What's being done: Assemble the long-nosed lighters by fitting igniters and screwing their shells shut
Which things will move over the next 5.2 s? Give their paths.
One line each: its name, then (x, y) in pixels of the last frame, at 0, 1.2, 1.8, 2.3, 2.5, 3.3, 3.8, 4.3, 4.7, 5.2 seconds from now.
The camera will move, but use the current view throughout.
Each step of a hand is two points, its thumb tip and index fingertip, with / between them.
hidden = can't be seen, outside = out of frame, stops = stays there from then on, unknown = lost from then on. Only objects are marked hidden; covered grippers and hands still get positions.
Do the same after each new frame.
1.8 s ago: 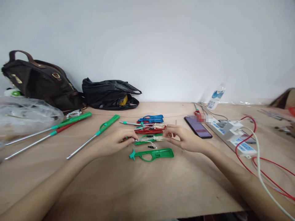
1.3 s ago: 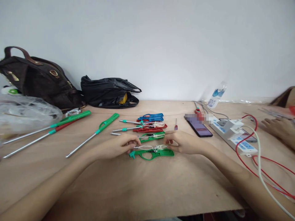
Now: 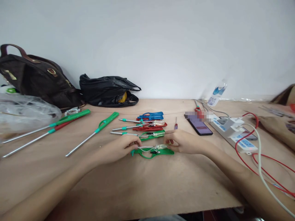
green lighter shell half with open cavity: (154, 153) (154, 153) (153, 153) (153, 152) (153, 153) (153, 154) (148, 155) stops
left hand: (138, 145)/(140, 149) (136, 148)/(134, 153) (134, 148)/(135, 156) (133, 148)/(133, 154) (134, 148)/(135, 154) (132, 149)/(134, 156) (132, 150)/(136, 155) (131, 152)/(141, 153) (135, 153)/(142, 155) (131, 152)/(142, 153)
right hand: (170, 146)/(169, 148) (168, 147)/(166, 149) (169, 146)/(166, 150) (167, 146)/(166, 150) (168, 147)/(166, 151) (164, 146)/(161, 148) (155, 148)/(154, 150) (155, 151)/(155, 150) (153, 150)/(151, 149) (154, 149)/(150, 149)

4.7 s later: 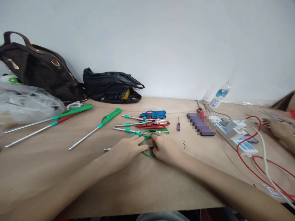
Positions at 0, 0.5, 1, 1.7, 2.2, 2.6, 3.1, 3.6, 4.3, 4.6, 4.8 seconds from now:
left hand: (137, 149)/(144, 152) (135, 148)/(145, 149) (137, 147)/(144, 150) (134, 148)/(147, 146) (134, 149)/(145, 148) (135, 148)/(147, 147) (135, 148)/(147, 147) (134, 148)/(146, 148) stops
right hand: (155, 147)/(154, 146) (156, 146)/(153, 146) (154, 150)/(153, 152) (155, 152)/(156, 155) (155, 152)/(156, 154) (155, 152)/(155, 153) (155, 152)/(151, 151) (155, 152)/(152, 152) (155, 152)/(154, 153) (156, 152)/(156, 153) (157, 151)/(156, 151)

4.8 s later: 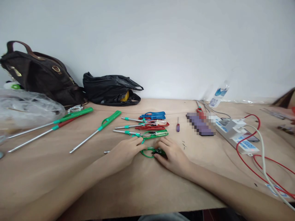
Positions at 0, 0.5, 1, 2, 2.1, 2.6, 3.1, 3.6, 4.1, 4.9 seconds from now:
igniter assembly with metal tube: (147, 149) (144, 149) (155, 151) (155, 150) (155, 150) (156, 151) (157, 151) (141, 150) stops
teal lighter trigger: hidden hidden hidden hidden hidden hidden hidden (141, 142) (143, 143) (148, 148)
left hand: (134, 150)/(145, 151) (138, 147)/(140, 150) (152, 152)/(150, 154) (152, 150)/(151, 154) (151, 151)/(151, 154) (154, 152)/(154, 155) (153, 149)/(153, 154) (143, 137)/(142, 141) (139, 138)/(145, 144) (145, 150)/(150, 151)
right hand: (156, 153)/(156, 153) (161, 155)/(161, 155) stops

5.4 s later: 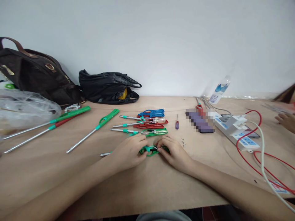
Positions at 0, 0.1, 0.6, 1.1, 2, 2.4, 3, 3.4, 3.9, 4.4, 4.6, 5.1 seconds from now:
left hand: (144, 151)/(147, 152) (145, 151)/(147, 152) (145, 151)/(149, 151) (146, 151)/(149, 151) (149, 152)/(152, 153) (149, 153)/(152, 152) (148, 148)/(152, 152) (150, 147)/(152, 151) (149, 147)/(149, 152) (150, 147)/(150, 151) stops
right hand: (159, 148)/(159, 152) (159, 148)/(159, 151) (159, 147)/(159, 150) (159, 147)/(159, 149) (159, 150)/(159, 151) (159, 149)/(159, 152) (159, 149)/(160, 152) (159, 147)/(160, 151) (175, 122)/(179, 130) (179, 117)/(184, 127) (181, 117)/(186, 127) (163, 147)/(163, 149)

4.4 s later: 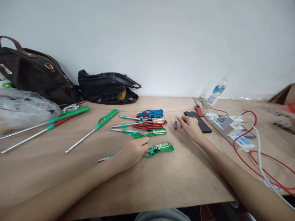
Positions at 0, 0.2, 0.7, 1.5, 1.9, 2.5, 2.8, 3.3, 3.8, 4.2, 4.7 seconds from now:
left hand: (149, 146)/(149, 151) (149, 147)/(150, 150) (150, 148)/(150, 151) (149, 146)/(150, 151) (148, 146)/(151, 150) (148, 148)/(151, 151) (148, 148)/(152, 151) (148, 156)/(152, 154) (146, 159)/(148, 155) (149, 158)/(148, 155) (149, 156)/(150, 152)
right hand: (177, 117)/(182, 127) (179, 117)/(184, 127) (162, 146)/(162, 148) (159, 148)/(158, 150) (159, 148)/(158, 151) (158, 149)/(159, 151) (158, 148)/(159, 151) (158, 149)/(162, 154) (158, 152)/(159, 156) (159, 152)/(160, 147) (160, 148)/(160, 148)

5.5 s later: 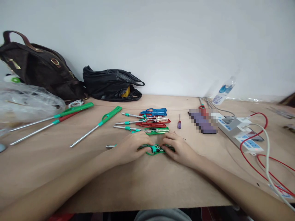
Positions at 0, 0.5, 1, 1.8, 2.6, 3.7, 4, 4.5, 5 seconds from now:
igniter assembly with metal tube: (156, 147) (153, 145) (157, 148) (158, 147) (143, 146) stops
green lighter shell cover half: hidden hidden hidden hidden (152, 133) (155, 135) (157, 133) (156, 133) (160, 142)
left hand: (150, 148)/(152, 150) (144, 142)/(147, 148) (145, 143)/(146, 148) (144, 144)/(147, 146) (138, 135)/(137, 138) (143, 129)/(136, 133) (142, 124)/(131, 131) (142, 126)/(134, 132) (145, 144)/(146, 144)
right hand: (163, 147)/(161, 149) (161, 151)/(157, 152) (158, 152)/(155, 149) (159, 150)/(156, 151) (168, 133)/(167, 135) (170, 132)/(166, 132) (176, 134)/(168, 121) (169, 138)/(157, 131) (169, 146)/(163, 139)

